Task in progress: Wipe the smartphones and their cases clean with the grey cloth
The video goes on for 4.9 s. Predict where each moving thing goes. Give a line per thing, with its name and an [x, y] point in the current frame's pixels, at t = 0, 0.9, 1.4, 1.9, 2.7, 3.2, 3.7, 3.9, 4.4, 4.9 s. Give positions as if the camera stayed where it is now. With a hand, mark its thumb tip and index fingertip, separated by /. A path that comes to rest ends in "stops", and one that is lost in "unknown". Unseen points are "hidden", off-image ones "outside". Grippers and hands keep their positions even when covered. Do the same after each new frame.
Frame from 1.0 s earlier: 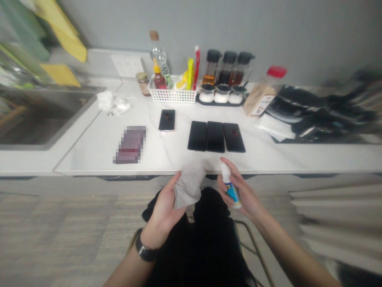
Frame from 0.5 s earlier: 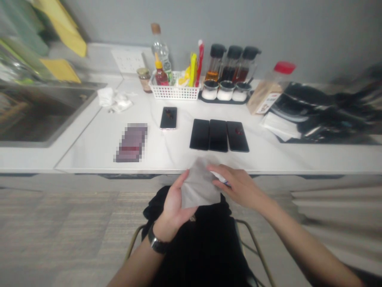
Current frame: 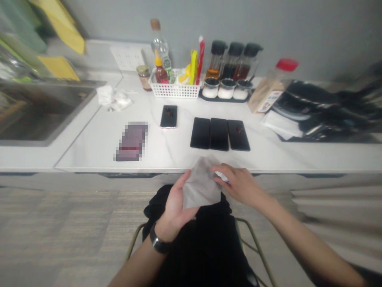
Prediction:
grey cleaning cloth: [202, 184] [201, 183] [192, 184] [193, 178] [192, 170] [205, 168] [236, 153] [235, 153] [231, 148] [207, 118]
small white and blue spray bottle: [223, 178] [252, 127] [252, 101] [240, 114] [251, 103] [253, 101] stops
white-backed smartphone with black screen: [201, 133] [201, 133] [201, 133] [201, 133] [201, 133] [201, 133] [203, 131] [197, 134] [191, 136] [195, 132]
left hand: [192, 171]/[203, 168] [193, 171]/[200, 167] [185, 175]/[190, 172] [187, 165]/[191, 158] [184, 160]/[189, 153] [196, 155]/[205, 152] [205, 134]/[192, 122] [198, 138]/[187, 128] [195, 144]/[185, 135] [199, 120]/[203, 119]
right hand: [216, 179]/[209, 171] [245, 128]/[253, 105] [245, 100]/[251, 88] [245, 119]/[258, 99] [248, 105]/[254, 97] [215, 149]/[212, 152] [247, 143]/[243, 148] [248, 142]/[244, 146] [245, 139]/[240, 142] [203, 115]/[199, 109]

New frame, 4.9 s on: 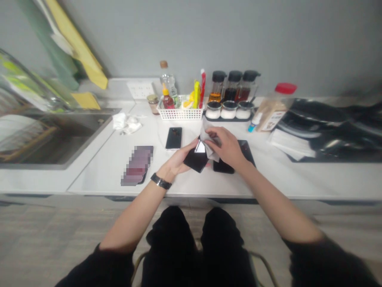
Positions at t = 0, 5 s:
white-backed smartphone with black screen: [198, 155] [202, 147]
left hand: [202, 144]/[205, 143] [201, 140]/[205, 131]

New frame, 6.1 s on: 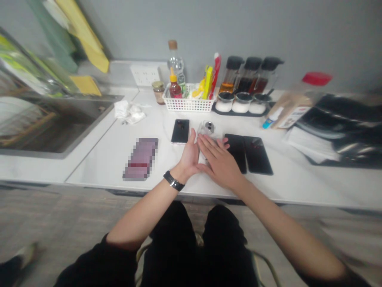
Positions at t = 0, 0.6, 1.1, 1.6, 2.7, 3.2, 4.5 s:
grey cleaning cloth: [206, 141] [210, 137] [207, 136] [206, 135] [229, 150] [223, 153] [231, 156]
white-backed smartphone with black screen: [207, 143] [207, 147] [205, 147] [203, 145] [200, 149] [204, 154] [211, 160]
left hand: [194, 128]/[219, 131] [195, 129]/[215, 130] [200, 130]/[213, 132] [193, 128]/[209, 129] [196, 140]/[207, 134] [204, 147]/[220, 146] [211, 163]/[220, 155]
right hand: [194, 166]/[194, 141] [196, 165]/[201, 131] [188, 172]/[195, 137] [188, 175]/[196, 137] [218, 170]/[233, 146] [203, 176]/[207, 147] [227, 182]/[229, 135]

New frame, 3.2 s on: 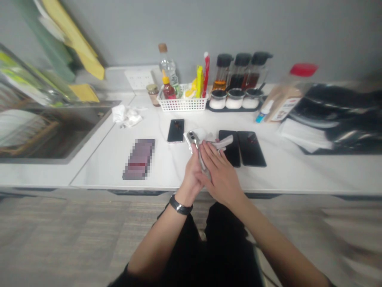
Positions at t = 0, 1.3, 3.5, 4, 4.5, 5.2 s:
grey cleaning cloth: [215, 147] [216, 148] [199, 140] [198, 146] [199, 147] [203, 139]
white-backed smartphone with black screen: [198, 150] [204, 155] [203, 139] [200, 137] [198, 136] [197, 135]
left hand: [197, 143]/[213, 141] [204, 157]/[213, 149] [187, 117]/[210, 123] unknown
right hand: [196, 170]/[200, 142] [213, 172]/[214, 128] [191, 176]/[187, 148] [188, 180]/[190, 139] [189, 182]/[195, 143] [187, 158]/[206, 130]

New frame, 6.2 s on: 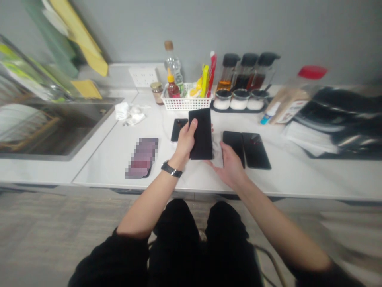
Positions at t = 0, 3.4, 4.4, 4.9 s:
grey cleaning cloth: [217, 151] [186, 146] [196, 136] [220, 137]
white-backed smartphone with black screen: hidden [196, 139] [203, 143] [205, 162]
right hand: [218, 139]/[212, 138] [198, 149]/[187, 144] [185, 156]/[197, 130] [207, 172]/[216, 132]

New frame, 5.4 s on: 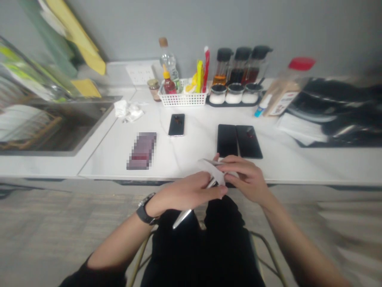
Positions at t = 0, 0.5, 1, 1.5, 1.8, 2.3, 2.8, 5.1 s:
grey cleaning cloth: [214, 171] [217, 197] [204, 212] [213, 195] [206, 188] [212, 166] [216, 124] [203, 125]
white-backed smartphone with black screen: [200, 174] [202, 203] [199, 197] [197, 192] [194, 186] [196, 167] [204, 128] [200, 122]
right hand: [222, 177]/[213, 171] [219, 195]/[209, 195] [219, 211]/[208, 207] [219, 200]/[208, 194] [213, 192]/[204, 177] [217, 167]/[209, 149] [217, 113]/[213, 112] [201, 120]/[202, 125]

